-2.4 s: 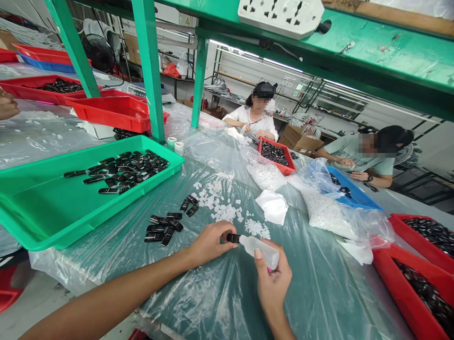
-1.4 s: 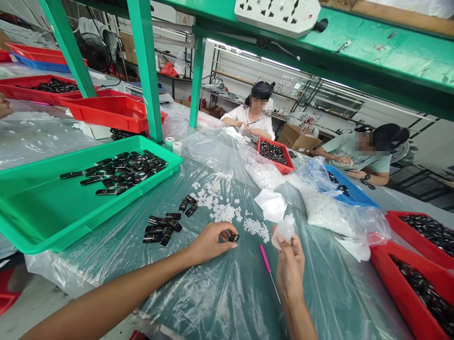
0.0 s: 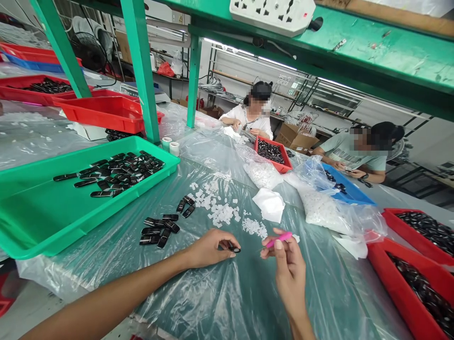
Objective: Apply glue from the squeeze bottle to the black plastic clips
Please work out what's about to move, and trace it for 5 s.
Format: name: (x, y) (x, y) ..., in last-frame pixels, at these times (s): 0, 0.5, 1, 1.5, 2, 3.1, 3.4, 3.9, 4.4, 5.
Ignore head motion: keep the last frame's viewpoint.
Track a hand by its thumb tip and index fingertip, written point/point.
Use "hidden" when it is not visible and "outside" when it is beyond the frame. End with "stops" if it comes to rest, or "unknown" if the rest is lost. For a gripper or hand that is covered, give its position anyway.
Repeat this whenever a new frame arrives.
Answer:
pink-handled needle tool: (275, 242) (264, 249) (259, 256) (260, 270) (267, 258) (264, 246) hidden hidden hidden (260, 243)
black plastic clip: (233, 248) (233, 249) (233, 246) (233, 244) (234, 247) (225, 221) (222, 219) (227, 225) (232, 242) (233, 239)
small white plastic insert: hidden hidden hidden hidden hidden hidden hidden (233, 223) (240, 240) (236, 239)
left hand: (237, 255)/(243, 250) (237, 254)/(244, 250) (237, 252)/(242, 247) (237, 251)/(241, 246) (234, 250)/(243, 249) (227, 218)/(230, 223) (221, 211)/(226, 223) (232, 229)/(234, 232) (239, 245)/(232, 257) (237, 239)/(232, 254)
right hand: (278, 243)/(273, 236) (269, 250)/(264, 246) (264, 262)/(260, 255) (258, 274)/(254, 265) (274, 264)/(270, 256) (256, 246)/(257, 242) (235, 231)/(229, 228) (239, 227)/(235, 224) (244, 242)/(240, 236) (243, 242)/(237, 230)

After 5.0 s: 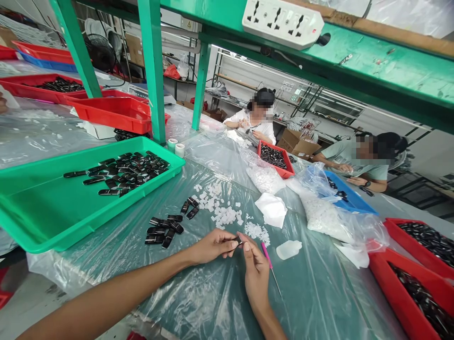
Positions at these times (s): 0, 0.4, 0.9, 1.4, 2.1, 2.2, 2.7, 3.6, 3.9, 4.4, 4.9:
black plastic clip: (237, 242) (233, 233) (236, 237) (237, 245) (237, 247) (237, 248) (235, 237) (160, 156) (156, 172) hidden hidden
small white plastic insert: hidden hidden (255, 235) (246, 246) (245, 249) (245, 249) (241, 238) hidden hidden hidden hidden
left hand: (242, 243)/(236, 257) (238, 236)/(240, 245) (241, 241)/(239, 251) (245, 248)/(245, 258) (243, 251)/(244, 261) (244, 251)/(244, 261) (243, 241)/(242, 249) (170, 148)/(170, 148) (165, 176)/(164, 169) (188, 206)/(188, 201) (205, 206)/(204, 204)
right hand: (247, 245)/(241, 233) (257, 238)/(253, 235) (256, 237)/(252, 236) (253, 246)/(249, 248) (250, 246)/(246, 245) (249, 246)/(245, 245) (252, 240)/(247, 239) (254, 243)/(249, 246) (251, 244)/(246, 248) (251, 245)/(246, 251) (249, 245)/(244, 251)

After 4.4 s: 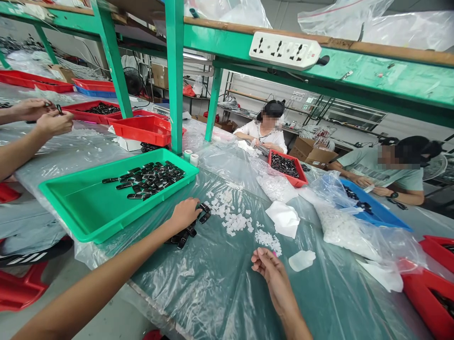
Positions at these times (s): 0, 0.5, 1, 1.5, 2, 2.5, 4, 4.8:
translucent glue squeeze bottle: (302, 260) (302, 260) (302, 260) (302, 260) (302, 260) (302, 260) (303, 260) (291, 246)
black plastic clip: (205, 217) (209, 217) (224, 222) (214, 226) (201, 228) hidden hidden hidden
black plastic clip: hidden hidden hidden hidden hidden hidden (247, 218) (243, 232)
bunch of black plastic clips: (182, 235) (182, 235) (182, 235) (182, 235) (185, 230) (198, 225) (189, 221) (189, 221)
left hand: (202, 210)/(202, 205) (217, 210)/(216, 209) (230, 215)/(230, 219) (223, 237)/(219, 233) (192, 239)/(191, 219) (200, 229)/(205, 216) (246, 213)/(248, 215) (252, 241)/(249, 235)
right hand: (261, 249)/(256, 255) (259, 250)/(254, 256) (283, 250)/(282, 252) (284, 253)/(283, 254) (278, 254)/(276, 255) (277, 254)/(276, 254) (302, 270)/(301, 255) (293, 249)/(283, 240)

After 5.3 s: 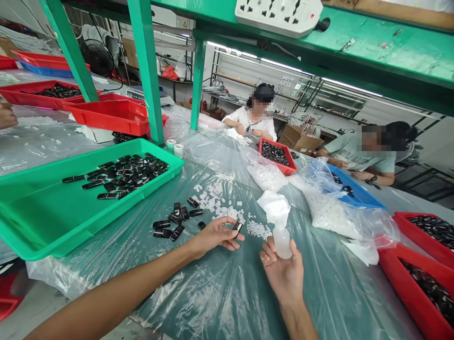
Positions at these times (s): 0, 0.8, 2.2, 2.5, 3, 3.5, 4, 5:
translucent glue squeeze bottle: (282, 240) (269, 247) (268, 255) (268, 254) (266, 257) (268, 254) (265, 254) (270, 252)
black plastic clip: (237, 228) (237, 240) (238, 243) stops
left hand: (242, 232)/(239, 228) (240, 244)/(250, 239) (243, 249)/(250, 241) (243, 250)/(248, 245) (243, 251)/(243, 247) (242, 250)/(247, 242) (243, 251)/(247, 244) (246, 252)/(247, 245)
right hand: (290, 240)/(280, 239) (273, 242)/(266, 241) (267, 252)/(268, 251) (265, 252)/(267, 248) (261, 256)/(265, 250) (264, 252)/(267, 247) (264, 253)/(265, 247) (271, 250)/(269, 247)

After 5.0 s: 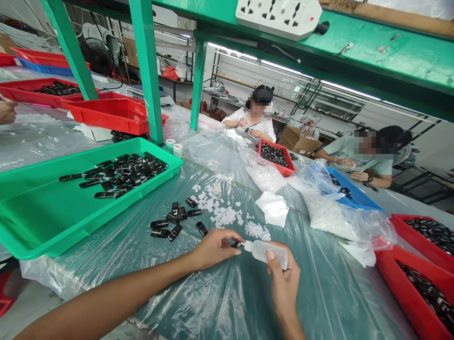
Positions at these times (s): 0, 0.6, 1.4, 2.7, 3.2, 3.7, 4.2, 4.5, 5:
left hand: (244, 253)/(245, 245) (242, 252)/(244, 245) (243, 253)/(245, 246) (242, 253)/(244, 245) (244, 254)/(244, 245) (241, 254)/(243, 249) (238, 244)/(248, 239) (240, 249)/(242, 240) (242, 253)/(242, 245)
right hand: (269, 251)/(267, 248) (261, 254)/(264, 248) (271, 248)/(266, 246) (265, 252)/(266, 248) (281, 245)/(269, 245) (286, 243)/(275, 252) (281, 242)/(273, 249) (274, 242)/(269, 255) (267, 248)/(263, 245)

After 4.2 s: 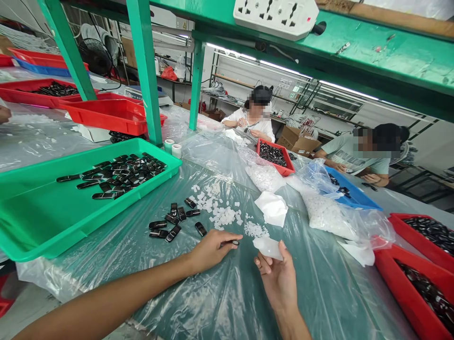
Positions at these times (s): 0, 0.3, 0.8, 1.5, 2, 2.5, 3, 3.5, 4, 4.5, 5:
translucent glue squeeze bottle: (269, 247) (265, 247) (263, 251) (271, 250) (293, 242) (290, 246) stops
pink-handled needle tool: hidden hidden hidden hidden (272, 266) (272, 255) (272, 244) (269, 260) (263, 261) (261, 277) (259, 283)
black plastic clip: (231, 243) (234, 242) (233, 245) (234, 241) (233, 245) (234, 249) (234, 252) (235, 255) (235, 255) (236, 251) (236, 251)
left hand: (237, 244)/(246, 240) (239, 249)/(241, 240) (241, 253)/(241, 245) (240, 249)/(243, 241) (241, 255)/(245, 246) (242, 259)/(247, 252) (244, 262)/(250, 255) (242, 264)/(251, 258) (241, 264)/(251, 260) (243, 258)/(249, 253) (242, 259)/(249, 252)
right hand: (280, 242)/(272, 249) (273, 242)/(268, 255) (266, 248)/(262, 245) (278, 246)/(269, 240) (285, 239)/(294, 236) unknown

